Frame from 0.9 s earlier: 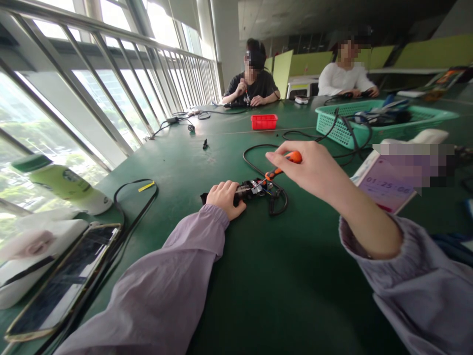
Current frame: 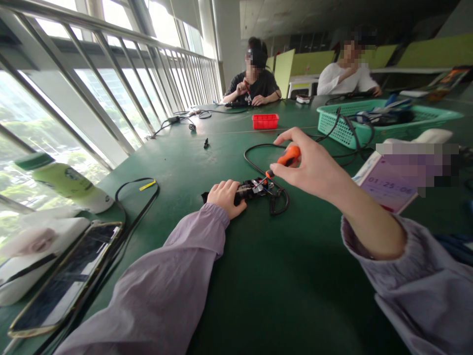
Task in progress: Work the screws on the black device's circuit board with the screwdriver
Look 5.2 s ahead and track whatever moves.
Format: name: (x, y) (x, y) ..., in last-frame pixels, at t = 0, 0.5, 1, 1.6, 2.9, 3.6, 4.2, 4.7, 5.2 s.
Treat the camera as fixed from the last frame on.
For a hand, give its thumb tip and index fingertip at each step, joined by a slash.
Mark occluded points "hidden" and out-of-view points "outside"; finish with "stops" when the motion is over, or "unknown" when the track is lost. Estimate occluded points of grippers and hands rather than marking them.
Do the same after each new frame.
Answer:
orange and black screwdriver: (282, 163) (284, 167) (291, 167) (290, 168) (286, 164) (286, 166) (284, 164) (288, 173) (298, 200)
right hand: (271, 166)/(275, 151) (275, 160)/(279, 159) (290, 158)/(289, 168) (289, 159)/(289, 167) (283, 160)/(284, 156) (280, 160)/(284, 160) (279, 162)/(281, 152) (286, 164)/(286, 168) (309, 201)/(304, 199)

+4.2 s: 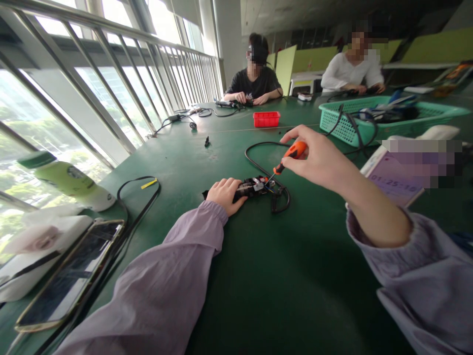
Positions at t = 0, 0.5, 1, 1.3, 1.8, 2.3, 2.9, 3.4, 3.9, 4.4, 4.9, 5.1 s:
orange and black screwdriver: (285, 162) (289, 170) (299, 198) (299, 197) (299, 198) (298, 198) (299, 196) (299, 198) (298, 196) (297, 201) (298, 195) (297, 199)
right hand: (281, 159)/(282, 150) (287, 162)/(287, 166) (310, 199)/(306, 197) (312, 198)/(307, 194) (308, 199)/(308, 191) (311, 197)/(306, 193) (308, 198)/(309, 189) (313, 194)/(305, 194) (307, 199)/(309, 189) (311, 197)/(301, 196) (308, 199)/(308, 190) (312, 195)/(303, 194)

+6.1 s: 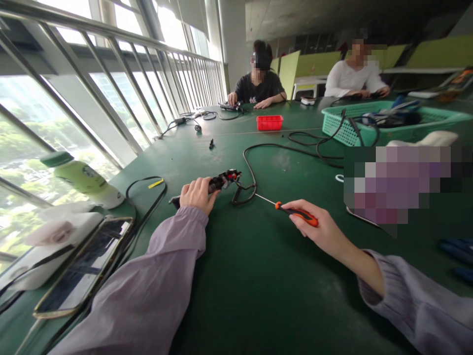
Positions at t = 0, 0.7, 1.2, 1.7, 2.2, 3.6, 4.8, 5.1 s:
orange and black screwdriver: (290, 210) (282, 218) (283, 215) (298, 197) (295, 198) (295, 200) (295, 204) (295, 204)
opened black corded device: (207, 188) (174, 190) (171, 187) (244, 188) stops
left hand: (217, 190)/(212, 180) (184, 191)/(182, 182) (184, 189)/(177, 178) (253, 193)/(254, 182) (245, 187)/(245, 177) (257, 199)/(258, 199) (258, 185)/(261, 183) (258, 187)/(264, 184)
right hand: (291, 217)/(283, 211) (283, 227)/(276, 219) (284, 225)/(277, 217) (297, 206)/(294, 194) (296, 207)/(292, 195) (293, 208)/(288, 198) (289, 212)/(285, 200) (289, 213)/(285, 199)

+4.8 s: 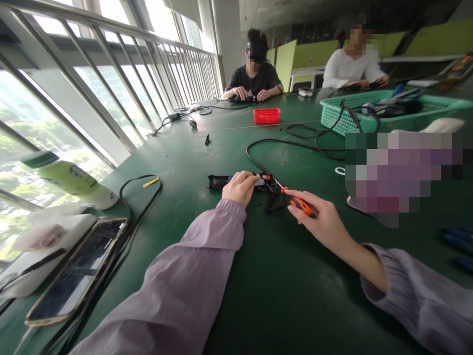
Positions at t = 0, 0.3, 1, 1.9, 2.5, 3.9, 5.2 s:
left hand: (255, 181)/(259, 179) (255, 183)/(261, 179) (258, 181)/(260, 180) (255, 200)/(257, 200) (256, 189)/(257, 189) (249, 195)/(242, 180) (250, 198)/(238, 182)
right hand: (288, 208)/(284, 195) (288, 209)/(284, 194) (288, 208)/(284, 194) (294, 203)/(287, 196) (290, 212)/(282, 201) (306, 207)/(304, 197) (309, 205)/(308, 195)

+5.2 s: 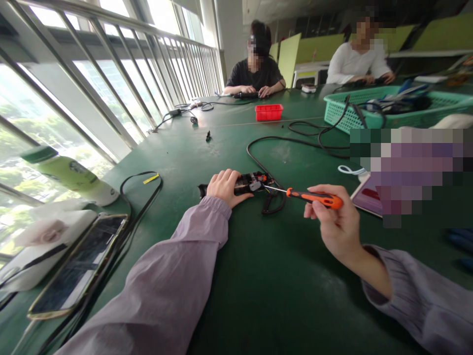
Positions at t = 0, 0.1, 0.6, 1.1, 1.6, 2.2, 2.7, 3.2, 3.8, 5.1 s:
orange and black screwdriver: (304, 195) (302, 195) (301, 200) (303, 199) (301, 196) (301, 197) (300, 204) (300, 197) (299, 202) (296, 203)
right hand: (312, 203)/(310, 193) (311, 204)/(309, 193) (314, 203)/(309, 196) (312, 202)/(315, 192) (309, 206)/(317, 192) (308, 207)/(317, 193) stops

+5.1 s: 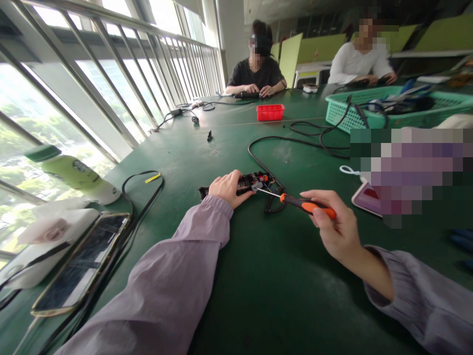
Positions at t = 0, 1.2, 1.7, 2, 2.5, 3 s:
right hand: (309, 210)/(305, 197) (300, 217)/(303, 203) stops

